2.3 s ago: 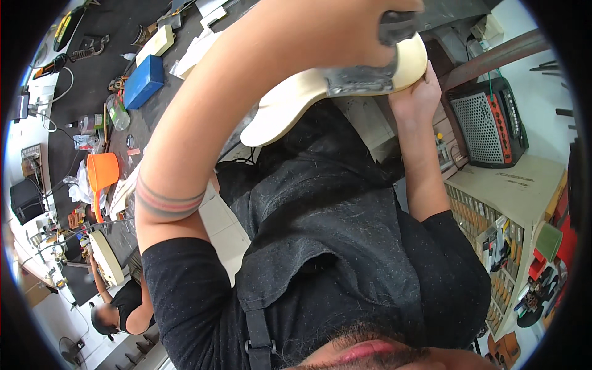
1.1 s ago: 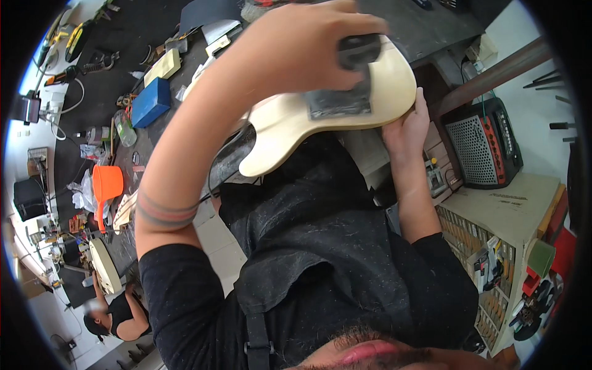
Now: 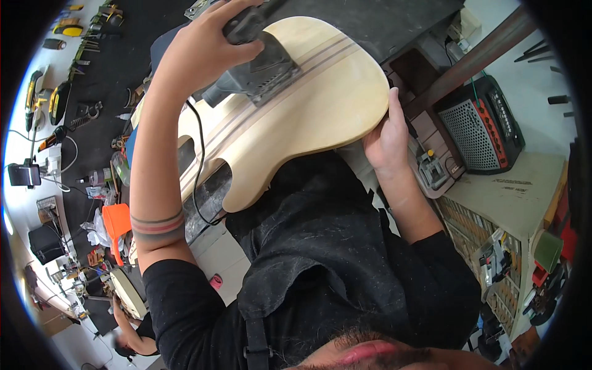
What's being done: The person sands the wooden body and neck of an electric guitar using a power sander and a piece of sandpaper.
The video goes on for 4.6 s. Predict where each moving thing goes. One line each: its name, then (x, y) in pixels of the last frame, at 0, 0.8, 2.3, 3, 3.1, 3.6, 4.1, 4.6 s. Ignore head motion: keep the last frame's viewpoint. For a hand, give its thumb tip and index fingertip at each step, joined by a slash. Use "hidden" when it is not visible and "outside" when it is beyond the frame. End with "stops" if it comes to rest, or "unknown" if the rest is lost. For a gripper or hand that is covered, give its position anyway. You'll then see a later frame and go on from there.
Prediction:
dark grey power sander: (252, 55) (379, 70) (138, 307) (148, 295) (144, 288) (139, 279) stops
unfinished wooden electric guitar: (254, 113) (284, 116) (258, 137) (245, 137) stops
white wiping cloth: hidden hidden (167, 118) (167, 118) (183, 111) (185, 93) (371, 45) (186, 161)
left hand: (263, 41)/outside (391, 67)/(409, 16) (149, 317)/(129, 299) (154, 296)/(140, 290) (151, 290)/(136, 283) (146, 278)/(132, 268) (145, 277)/(131, 269) (144, 278)/(128, 272)
right hand: (396, 89)/(367, 77) (411, 92)/(371, 72) (240, 78)/(223, 75) (195, 121)/(189, 118) (198, 112)/(196, 103) (198, 87)/(192, 76) (368, 65)/(370, 44) (229, 151)/(205, 130)

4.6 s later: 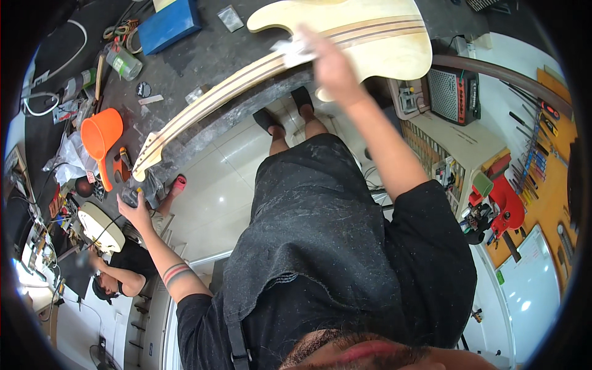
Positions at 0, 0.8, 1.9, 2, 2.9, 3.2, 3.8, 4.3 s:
white wiping cloth: (293, 50) (443, 56) (367, 8) (386, 5) (388, 38) (435, 28) (400, 13) (382, 46)
left hand: (138, 192)/(116, 192) (176, 205)/(157, 199) (235, 194)/(230, 185) (235, 194)/(231, 185) (231, 186)/(228, 178) (222, 177)/(220, 169) (231, 182)/(227, 173) (224, 172)/(223, 165)
right hand: (327, 53)/(310, 29) (427, 69)/(429, 52) (339, 38)/(342, 12) (356, 31)/(360, 7) (354, 70)/(363, 42) (402, 27)/(416, 15) (367, 33)/(374, 11) (345, 75)/(360, 46)

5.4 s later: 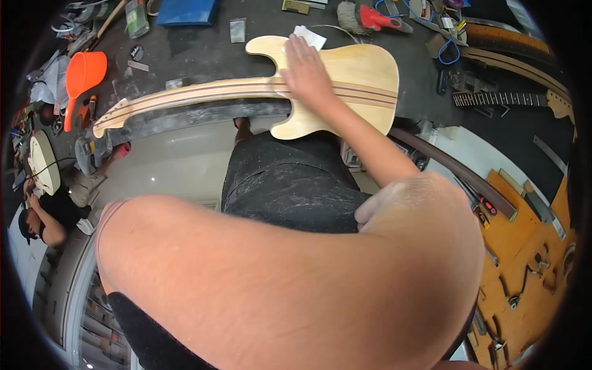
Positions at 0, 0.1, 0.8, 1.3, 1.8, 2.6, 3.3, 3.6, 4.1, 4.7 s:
dark grey power sander: (92, 153) (92, 153) (92, 153) (96, 134) (72, 171) (307, 71) (325, 69) (325, 67) (312, 53) (300, 44)
unfinished wooden electric guitar: (291, 89) (291, 89) (291, 89) (291, 89) (291, 89) (319, 89) (336, 87) (334, 89) (328, 100) (323, 101)
white wiping cloth: (310, 38) (306, 29) (374, 69) (335, 78) (316, 91) (341, 95) (344, 99) (345, 100) (347, 102) (352, 101)
left hand: (418, 200)/(432, 167) (435, 192)/(447, 155) (104, 158)/(104, 151) (101, 132)/(84, 129) (62, 200)/(68, 178) (307, 103)/(295, 51) (328, 104)/(328, 58) (324, 105)/(343, 61) (311, 88)/(323, 41) (305, 77)/(313, 28)
right hand: (281, 72)/(288, 42) (276, 67)/(283, 37) (381, 71)/(374, 59) (348, 81)/(347, 64) (329, 93)/(323, 76) (328, 104)/(338, 75) (319, 105)/(326, 60) (323, 109)/(327, 68) (345, 104)/(345, 83) (348, 101)/(351, 90)

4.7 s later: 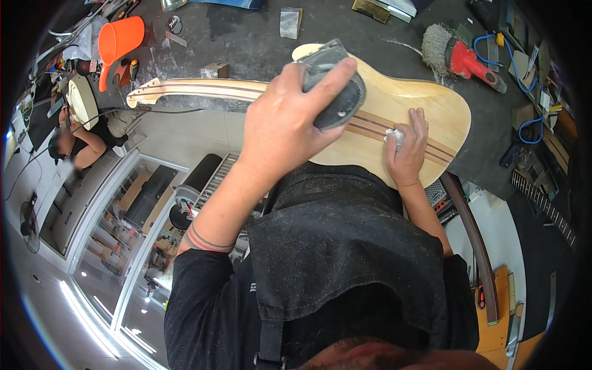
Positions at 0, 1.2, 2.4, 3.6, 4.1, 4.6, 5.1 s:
dark grey power sander: (331, 83) (326, 78) (338, 96) (355, 89) (328, 70) (327, 79) (339, 84)
unfinished wooden electric guitar: (364, 124) (361, 123) (379, 131) hidden (363, 125) (365, 127) (374, 133)
left hand: (334, 120)/(355, 63) (331, 115)/(342, 53) (336, 139)/(359, 83) (356, 131)/(381, 72) (334, 109)/(340, 43) (335, 122)/(346, 59) (342, 126)/(356, 62)
right hand: (392, 134)/(399, 124) (393, 134)/(405, 111) (393, 134)/(408, 110) unknown

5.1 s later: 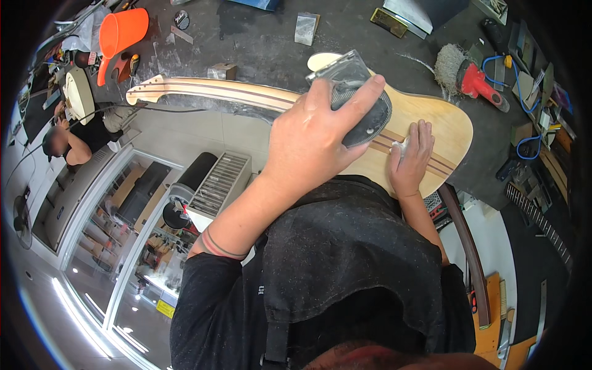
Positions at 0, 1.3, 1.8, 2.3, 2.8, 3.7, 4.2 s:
dark grey power sander: (355, 97) (360, 101) (388, 134) (367, 110) (431, 151) (449, 149) (437, 150)
unfinished wooden electric guitar: (379, 143) (368, 134) (335, 111) (358, 129) (341, 112) (339, 117) (339, 111)
white wiping cloth: (399, 148) (401, 144) (409, 148) (410, 151) (435, 156) (442, 157) (442, 157)
left hand: (355, 139)/(378, 79) (350, 137)/(381, 83) (372, 172)/(417, 137) (352, 135)/(377, 85) (410, 176)/(454, 156) (430, 169)/(471, 149) (418, 171)/(459, 147)
right hand: (397, 145)/(414, 123) (399, 145)/(413, 124) (407, 149)/(422, 130) (407, 149)/(426, 132) (432, 157)/(449, 144) (440, 160)/(457, 146) (440, 159)/(457, 145)

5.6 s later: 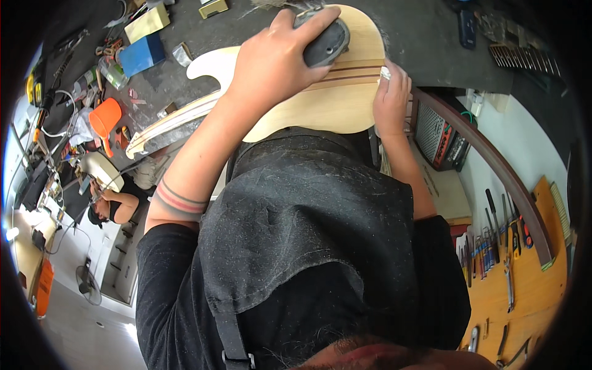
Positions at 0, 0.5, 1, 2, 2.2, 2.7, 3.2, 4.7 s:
dark grey power sander: (324, 39) (403, 68) (364, 52) (299, 97) (239, 102) (261, 99) (293, 93) (230, 106)
unfinished wooden electric guitar: (268, 104) (264, 79) (288, 89) (276, 85) (283, 67) (286, 78) (253, 73) (273, 71)
white wiping cloth: (385, 74) (371, 121) (370, 120) (371, 123) (373, 125) (368, 122) (372, 127) (361, 120)
left hand: (322, 62)/(336, 13) (387, 85)/(423, 55) (357, 72)/(389, 33) (297, 114)/(315, 74) (241, 118)/(238, 77) (264, 115)/(261, 72) (298, 116)/(298, 77) (237, 119)/(223, 80)
right hand: (384, 77)/(387, 60) (359, 123)/(367, 107) (357, 124)/(365, 109) (363, 124)/(367, 106) (375, 108)/(370, 102) (360, 107)/(361, 101) (371, 106)/(369, 104) (350, 109)/(358, 103)

